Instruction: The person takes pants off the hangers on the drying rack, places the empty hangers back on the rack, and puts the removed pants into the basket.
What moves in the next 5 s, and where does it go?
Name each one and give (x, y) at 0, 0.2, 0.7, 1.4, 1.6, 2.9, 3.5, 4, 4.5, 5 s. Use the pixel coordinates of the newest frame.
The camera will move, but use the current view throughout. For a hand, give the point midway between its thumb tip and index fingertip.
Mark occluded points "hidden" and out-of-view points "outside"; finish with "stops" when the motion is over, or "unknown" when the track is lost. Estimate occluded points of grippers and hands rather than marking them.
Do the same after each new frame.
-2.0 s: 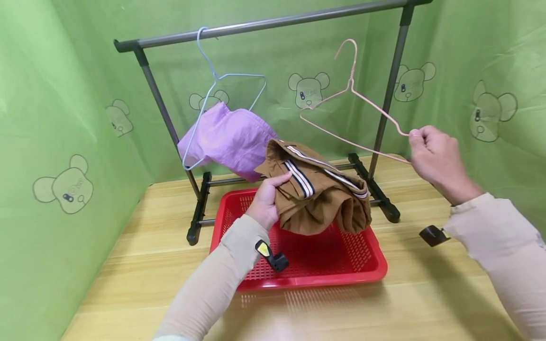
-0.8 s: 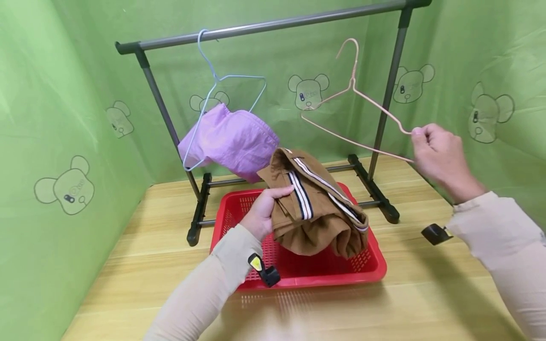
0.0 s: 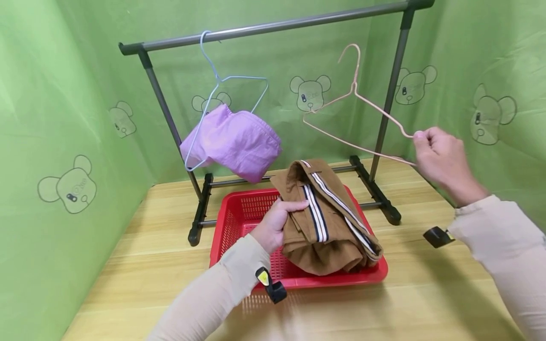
brown pants with striped waistband: (326, 220) (327, 219) (329, 207) (324, 216) (322, 216) (307, 225) (306, 229) (315, 228) stops
left hand: (322, 199) (323, 200) (318, 188) (313, 195) (308, 196) (286, 202) (281, 206) (293, 208) (291, 201) (300, 205)

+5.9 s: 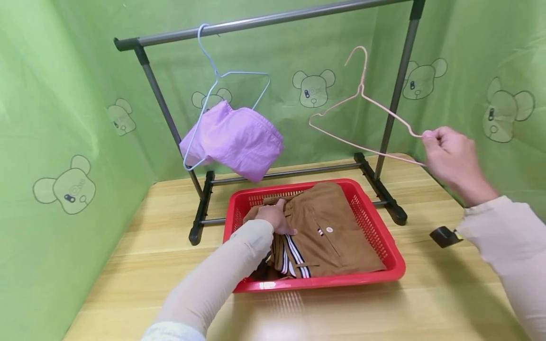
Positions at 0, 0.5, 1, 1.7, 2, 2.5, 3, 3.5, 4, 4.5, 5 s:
pink wire hanger: (365, 117) (361, 118) (364, 116) (366, 112) (370, 106) (372, 98) (371, 89) (369, 79) (368, 72) (367, 78) (369, 85)
left hand: (303, 214) (303, 218) (304, 221) (302, 218) (300, 216) (282, 206) (254, 198) (246, 209) stops
right hand: (435, 137) (431, 139) (436, 138) (441, 137) (444, 133) (450, 125) (450, 117) (452, 108) (448, 100) (442, 101) (432, 109)

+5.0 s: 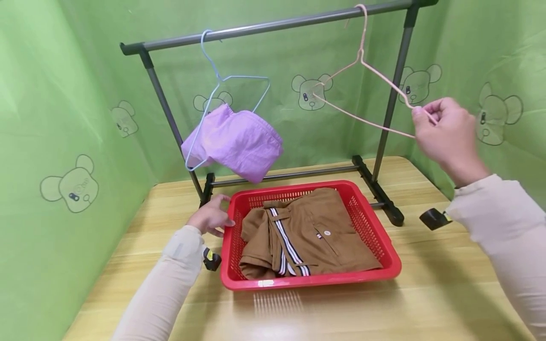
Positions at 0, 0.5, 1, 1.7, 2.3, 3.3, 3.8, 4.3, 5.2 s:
left hand: (246, 211) (247, 212) (246, 213) (247, 212) (236, 198) (212, 151) (213, 151) (209, 139) (204, 135)
right hand: (426, 113) (438, 129) (435, 165) (397, 201) (382, 208) stops

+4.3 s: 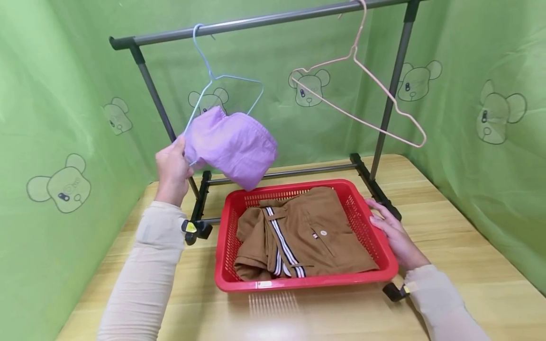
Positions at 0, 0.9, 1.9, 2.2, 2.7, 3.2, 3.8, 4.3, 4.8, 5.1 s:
light blue wire hanger: (217, 100) (215, 101) (212, 95) (208, 91) (207, 90) (210, 98) (214, 105) (219, 110) (222, 112) (227, 114)
lilac pants: (231, 147) (227, 147) (225, 143) (223, 139) (222, 139) (222, 147) (226, 153) (230, 157) (234, 160) (238, 163)
left hand: (202, 137) (197, 133) (191, 130) (190, 128) (186, 130) (188, 140) (186, 159) (191, 164) (195, 168) (200, 171)
right hand: (380, 207) (380, 208) (381, 207) (381, 207) (381, 207) (380, 208) (387, 199) (387, 180) (353, 176) (330, 180)

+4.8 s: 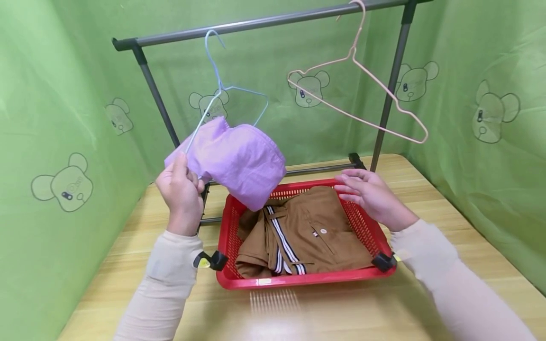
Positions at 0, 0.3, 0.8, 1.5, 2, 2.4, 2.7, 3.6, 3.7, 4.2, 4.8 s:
light blue wire hanger: (224, 112) (229, 114) (235, 113) (246, 110) (245, 110) (245, 111) (245, 118) (250, 126) (250, 126) (254, 126) (257, 126)
lilac pants: (235, 159) (240, 162) (245, 161) (255, 160) (261, 162) (262, 163) (264, 165) (270, 169) (271, 168) (272, 167) (275, 164)
left hand: (198, 166) (203, 169) (210, 168) (220, 168) (218, 167) (218, 168) (218, 171) (225, 177) (226, 178) (228, 180) (232, 182)
right hand: (353, 174) (330, 179) (307, 181) (299, 166) (296, 163) (297, 163) (299, 164) (303, 160) (304, 160) (305, 157) (305, 154)

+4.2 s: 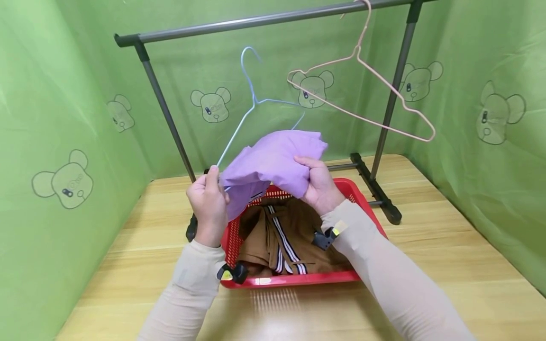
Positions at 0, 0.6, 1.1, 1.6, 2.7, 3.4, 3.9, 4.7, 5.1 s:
light blue wire hanger: (258, 124) (260, 124) (272, 132) (267, 128) (250, 136) (247, 137) (244, 139) (237, 140) (233, 140)
lilac pants: (275, 166) (277, 163) (276, 159) (277, 156) (274, 150) (279, 148) (283, 146) (289, 143) (295, 142)
left hand: (230, 178) (234, 180) (243, 180) (242, 180) (231, 185) (229, 185) (228, 186) (223, 186) (220, 185)
right hand: (308, 156) (308, 154) (304, 152) (307, 148) (315, 145) (320, 143) (327, 142) (335, 136) (341, 136)

